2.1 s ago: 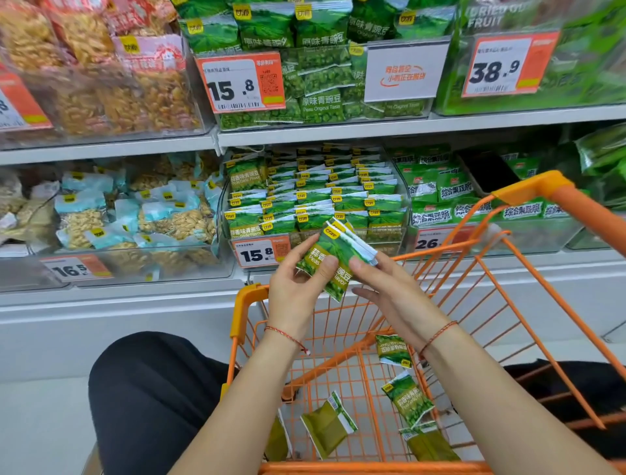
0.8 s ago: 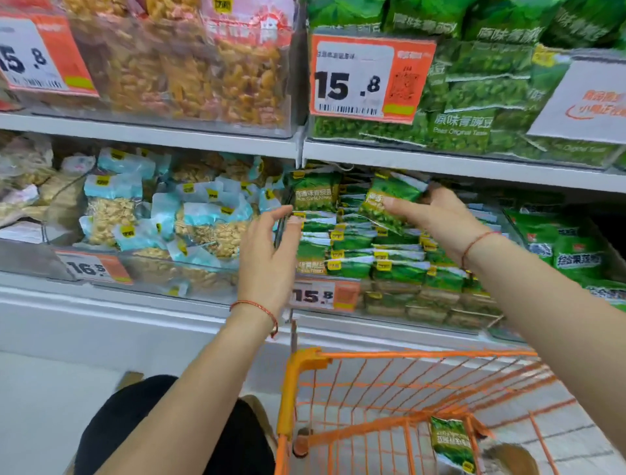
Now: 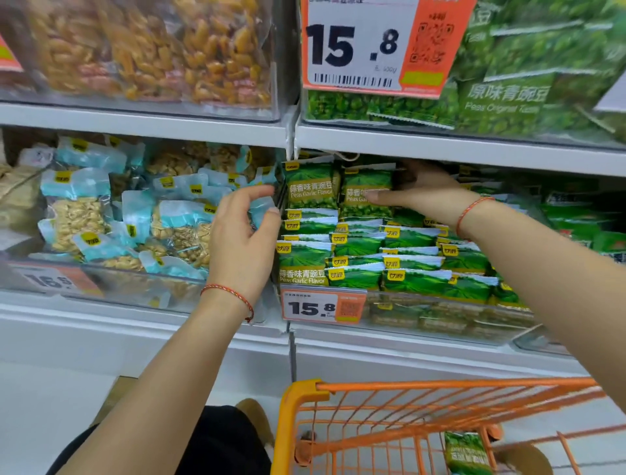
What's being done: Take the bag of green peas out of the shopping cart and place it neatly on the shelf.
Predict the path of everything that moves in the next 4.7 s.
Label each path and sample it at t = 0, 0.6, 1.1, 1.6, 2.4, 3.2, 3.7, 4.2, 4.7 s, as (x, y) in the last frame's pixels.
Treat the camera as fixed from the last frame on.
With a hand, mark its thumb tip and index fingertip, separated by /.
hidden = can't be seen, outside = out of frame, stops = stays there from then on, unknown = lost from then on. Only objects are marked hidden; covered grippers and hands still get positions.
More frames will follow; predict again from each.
green pea packet: outside outside outside outside outside (492, 474) (499, 463) (496, 449) (355, 215)
green pea packet: (467, 454) (467, 454) (467, 454) (451, 468) (508, 409) (537, 407) (518, 411) (484, 375) (364, 186)
left hand: (271, 204)/(276, 183) (395, 293)/(416, 293) unknown
right hand: (362, 190)/(379, 167) (513, 332)/(506, 328) outside/(484, 459) outside/(453, 431) (498, 436)/(486, 400) (539, 410)/(544, 398) (524, 412)/(520, 380) (469, 467)/(469, 428) (340, 226)/(363, 194)

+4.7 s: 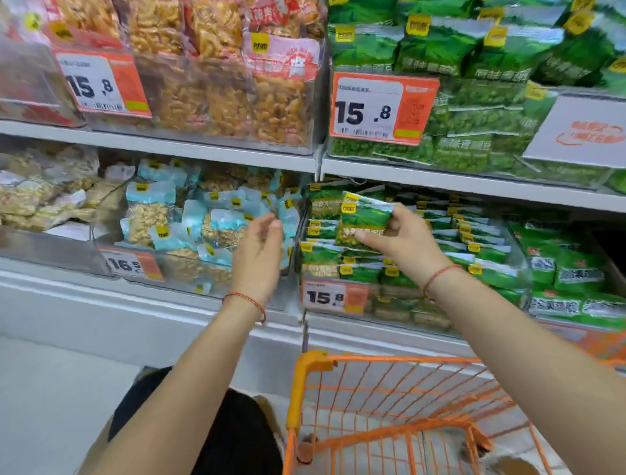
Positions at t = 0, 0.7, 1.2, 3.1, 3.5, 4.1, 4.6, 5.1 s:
green pea packet: (362, 223) (328, 218) stops
green pea packet: (370, 204) (332, 200) (330, 199) (330, 193) (330, 193) (330, 193) (330, 193) hidden
green pea packet: outside outside outside outside outside outside (474, 410) (487, 408)
green pea packet: outside outside outside outside outside (433, 468) (472, 386) (478, 402)
left hand: (275, 217)/(277, 211) (306, 209)/(301, 193) (326, 200)/(309, 184) unknown
right hand: (351, 230)/(369, 210) (315, 229)/(328, 211) (334, 209)/(346, 191) unknown

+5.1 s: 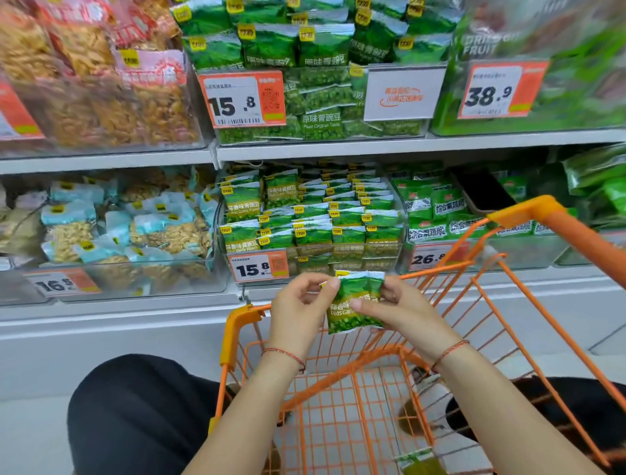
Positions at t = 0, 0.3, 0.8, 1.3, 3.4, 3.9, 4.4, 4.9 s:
green pea packet: (352, 301) (347, 300) (341, 286) (288, 185) (274, 192) stops
green pea packet: (355, 303) (350, 302) (341, 287) (285, 186) (276, 194) stops
green pea packet: (422, 464) hidden hidden hidden hidden outside (333, 308) (318, 254)
left hand: (336, 278)/(338, 281) (321, 269)/(318, 268) (328, 266)/(332, 283) (239, 216)/(245, 205) (317, 271)/(308, 276) (313, 271)/(303, 285) (308, 260)/(300, 277) (310, 264)/(299, 269)
right hand: (347, 299)/(355, 286) (348, 298)/(355, 279) (335, 292)/(342, 281) (278, 181)/(296, 168) unknown

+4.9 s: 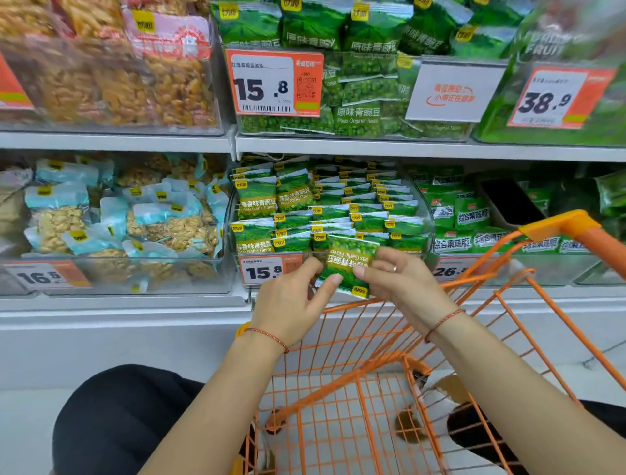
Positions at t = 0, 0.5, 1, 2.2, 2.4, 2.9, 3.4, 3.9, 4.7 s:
stack of green pea packets: hidden hidden hidden (289, 172) (289, 172) (292, 177) (292, 179) (300, 178) (290, 180)
green pea packet: (347, 265) (321, 259) (308, 180) (289, 191) stops
left hand: (338, 276)/(321, 279) (303, 248)/(302, 253) (276, 242)/(275, 226) (282, 252)/(283, 228) (280, 251)/(283, 229) (281, 250)/(284, 230) (283, 250)/(286, 229) (285, 249)/(288, 231) (286, 251)/(291, 233)
right hand: (353, 269)/(375, 265) (321, 284)/(325, 270) (308, 184)/(320, 183) (286, 190)/(300, 162) (302, 168)/(298, 170) (305, 166)/(305, 174) (301, 168)/(306, 170) (305, 167)/(316, 175) (293, 164)/(301, 172)

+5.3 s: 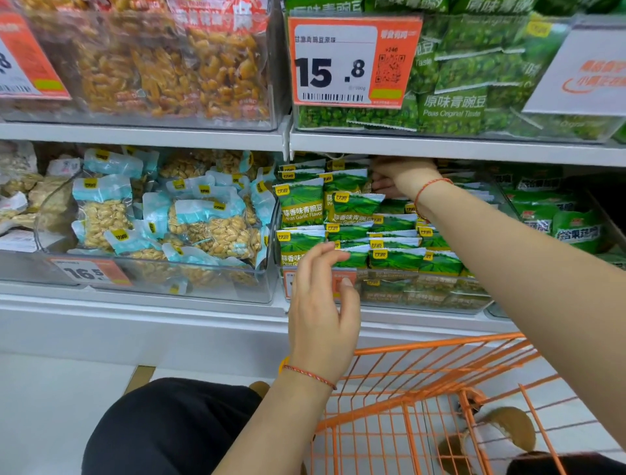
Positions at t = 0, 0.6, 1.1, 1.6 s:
right hand: (369, 162)/(369, 170) (354, 164)/(363, 163) (378, 171)/(383, 180) (351, 202)/(368, 200)

